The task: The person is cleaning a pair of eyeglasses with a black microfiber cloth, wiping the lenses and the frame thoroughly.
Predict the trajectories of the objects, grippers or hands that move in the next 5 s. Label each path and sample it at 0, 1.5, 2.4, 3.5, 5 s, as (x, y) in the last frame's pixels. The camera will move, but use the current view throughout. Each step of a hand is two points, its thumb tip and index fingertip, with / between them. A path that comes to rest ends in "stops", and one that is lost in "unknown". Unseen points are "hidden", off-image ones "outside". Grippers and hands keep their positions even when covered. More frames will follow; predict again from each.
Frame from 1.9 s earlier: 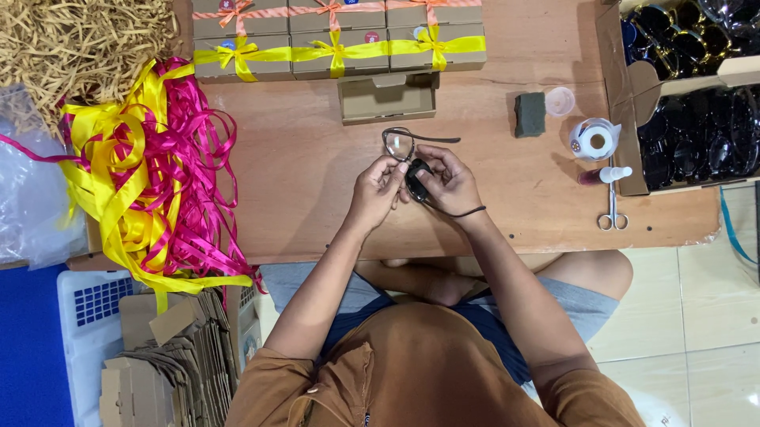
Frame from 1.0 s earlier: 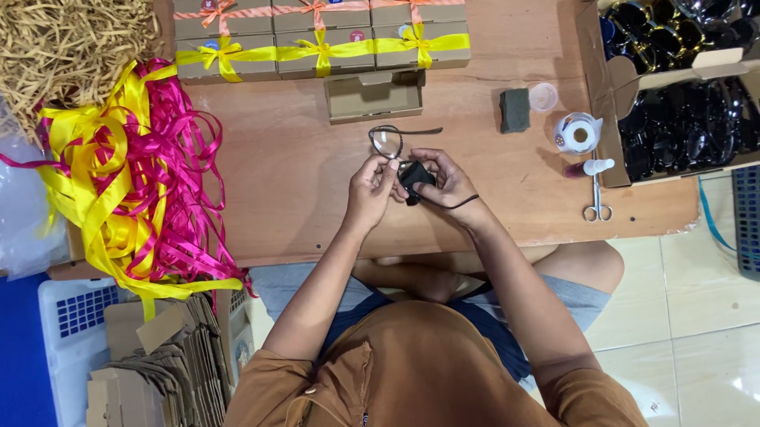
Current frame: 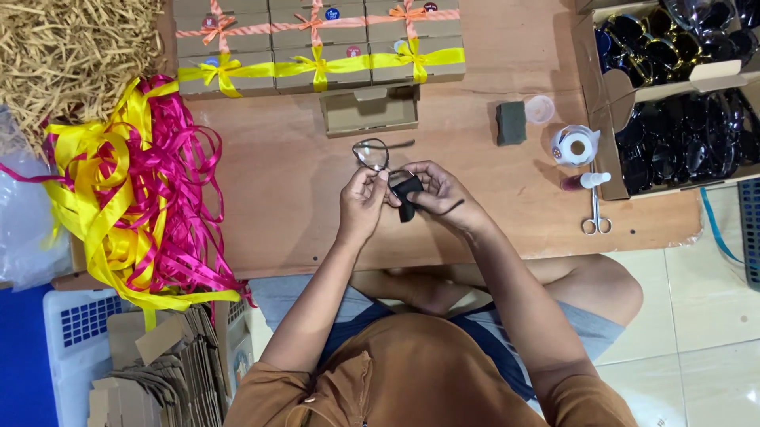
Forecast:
dark-framed eyeglasses: (387, 171) (401, 180) (400, 188) (402, 180) (388, 170)
black microfiber cloth: (407, 196) (427, 160) (396, 176) (403, 158) (413, 185)
left hand: (383, 176)/(386, 176) (396, 180)/(402, 186) (396, 188)/(401, 191) (399, 180)/(401, 178) (399, 184)/(374, 163)
right hand: (407, 198)/(405, 168) (439, 156)/(434, 148) (402, 180)/(406, 173) (425, 162)/(419, 155) (412, 178)/(409, 182)

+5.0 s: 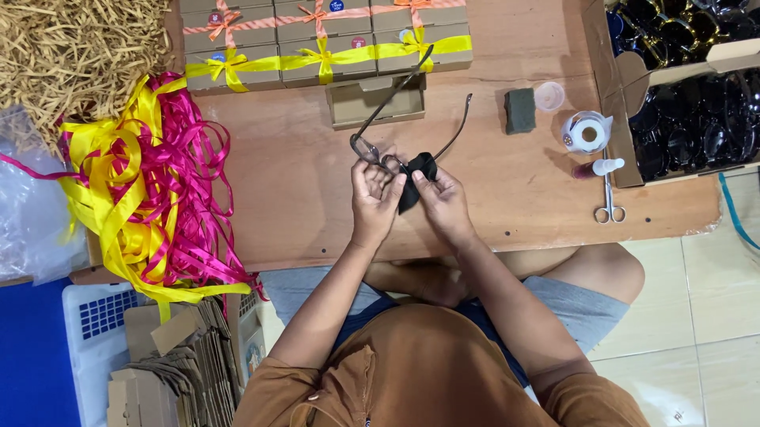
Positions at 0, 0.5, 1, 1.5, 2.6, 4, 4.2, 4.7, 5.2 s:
dark-framed eyeglasses: (392, 163) (397, 168) (405, 178) (394, 171) (403, 173) (416, 200) (413, 199) stops
black microfiber cloth: (417, 178) (425, 171) (460, 148) (506, 119) (406, 181) (421, 183) (415, 182) (409, 174) (409, 172)
left hand: (402, 177)/(377, 156) (410, 184)/(390, 154) (417, 192)/(399, 161) (410, 189)/(396, 159) (410, 192)/(399, 173) (416, 202)/(417, 198) (418, 198)/(418, 195) (413, 198)/(412, 190) (415, 190)/(411, 185)
right hand: (416, 171)/(413, 175) (427, 187)/(422, 171) (461, 147)/(457, 154) (518, 126)/(512, 135) (404, 197)/(404, 178) (438, 194)/(423, 184) (431, 198)/(419, 180) (420, 183)/(424, 177) (417, 177)/(421, 171)

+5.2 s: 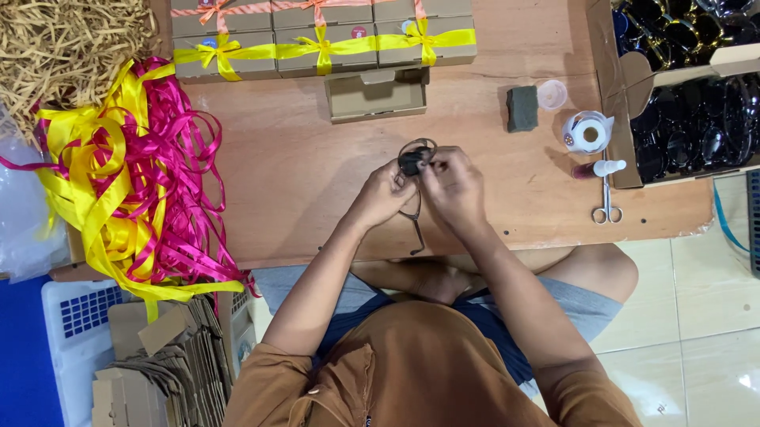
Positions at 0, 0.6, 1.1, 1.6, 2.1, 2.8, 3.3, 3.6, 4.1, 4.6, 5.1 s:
dark-framed eyeglasses: (412, 185) (409, 180) (411, 178) (405, 170) (407, 173) (405, 151) (390, 146) (383, 144) (389, 150) (396, 149) (405, 154)
black microfiber cloth: (412, 161) (409, 150) (406, 155) (451, 130) (423, 138) (413, 174) (418, 175) (425, 185) (412, 152) (410, 150) (427, 162)
left hand: (417, 180)/(412, 174) (411, 179)/(411, 172) (412, 174)/(411, 170) (409, 173)/(411, 163) (411, 172)/(415, 166) (411, 148)/(407, 151) (393, 145)/(389, 141) (381, 141)/(376, 140) (390, 146)/(387, 148) (395, 146)/(391, 144) (405, 146)/(400, 148)
right hand: (419, 166)/(425, 160) (418, 149)/(421, 147) (410, 162)/(424, 156) (461, 136)/(468, 134) (440, 143)/(441, 130) (421, 176)/(425, 163) (425, 170)/(433, 163) (433, 171)/(437, 168) (413, 178)/(423, 148) (408, 179)/(400, 162) (433, 163)/(434, 153)

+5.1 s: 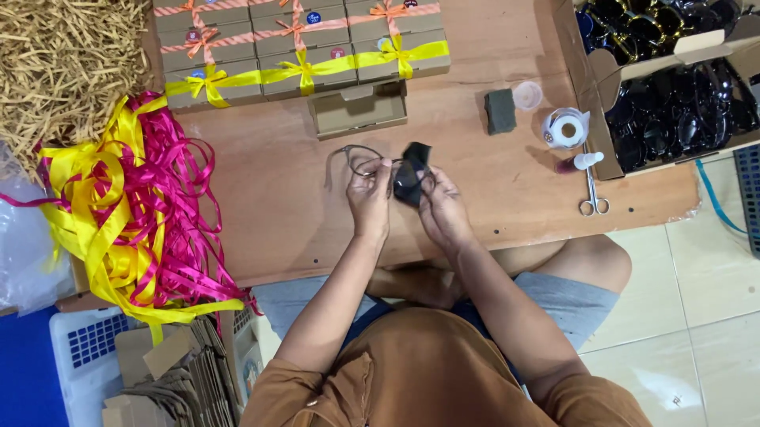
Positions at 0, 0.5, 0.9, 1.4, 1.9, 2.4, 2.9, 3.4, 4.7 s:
dark-framed eyeglasses: (389, 167) (392, 168) (389, 167) (389, 164) (367, 160) (378, 167) stops
black microfiber cloth: (412, 173) (406, 177) (406, 187) (419, 166) (495, 150) (498, 155) (498, 155) (499, 152) (415, 183)
left hand: (389, 160)/(385, 162) (394, 160)/(391, 164) (389, 159)/(384, 163) (391, 157)/(388, 161) (371, 151)/(369, 154) (383, 164)/(378, 153) (391, 171)/(389, 160) (387, 172)/(383, 165) (383, 175)/(385, 169)
right hand: (418, 174)/(418, 165) (412, 179)/(409, 169) (413, 189)/(414, 180) (404, 175)/(403, 167) (493, 156)/(498, 134) (409, 175)/(411, 170) (421, 166)/(417, 163) (485, 154)/(505, 135) (429, 184)/(427, 173)

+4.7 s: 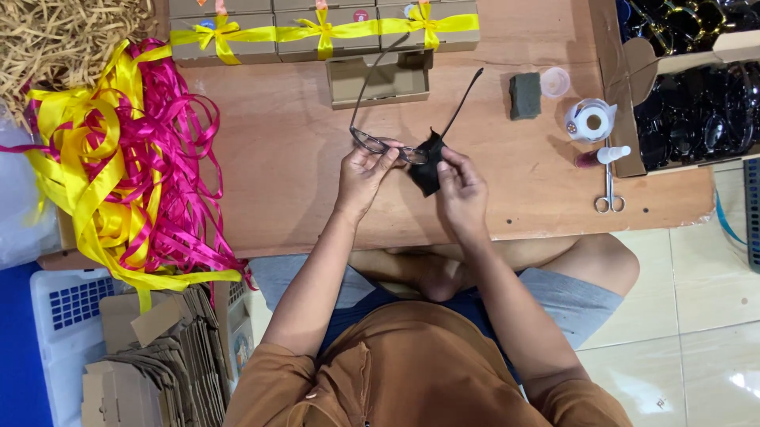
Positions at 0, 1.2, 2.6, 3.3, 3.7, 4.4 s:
dark-framed eyeglasses: (392, 147) (406, 156) (396, 153) (398, 154) (397, 159) (404, 157)
black microfiber cloth: (427, 164) (414, 170) (422, 178) (410, 175) (428, 167) (417, 135)
left hand: (395, 152)/(397, 146) (409, 160)/(408, 150) (403, 157)/(412, 152) (402, 159)/(410, 153) (403, 158)/(408, 152) (411, 162)/(416, 161)
right hand: (442, 165)/(441, 154) (416, 163)/(413, 151) (433, 171)/(430, 160) (415, 177)/(421, 165) (435, 166)/(440, 158) (421, 124)/(429, 122)

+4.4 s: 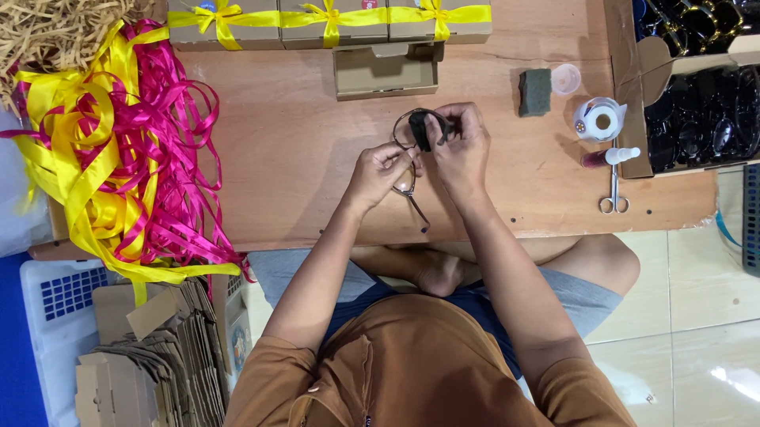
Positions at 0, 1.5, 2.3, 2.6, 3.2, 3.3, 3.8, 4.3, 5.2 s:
black microfiber cloth: (424, 129) (414, 142) (434, 131) (415, 136) (416, 141) (415, 142) (425, 132) (430, 124) (434, 131)
left hand: (416, 157)/(421, 156) (415, 162)/(419, 167) (407, 151)/(413, 160) (417, 153)/(418, 165) (403, 153)/(415, 161) (402, 153)/(414, 161) (402, 151)/(410, 164) (401, 147)/(412, 162) (421, 164)/(410, 127)
right hand: (428, 118)/(436, 116) (408, 146)/(416, 137) (454, 128)/(450, 125) (438, 139)/(420, 139) (413, 144)/(434, 129) (412, 146)/(435, 130) (422, 131)/(462, 88) (431, 125)/(444, 121) (431, 120)/(442, 114)

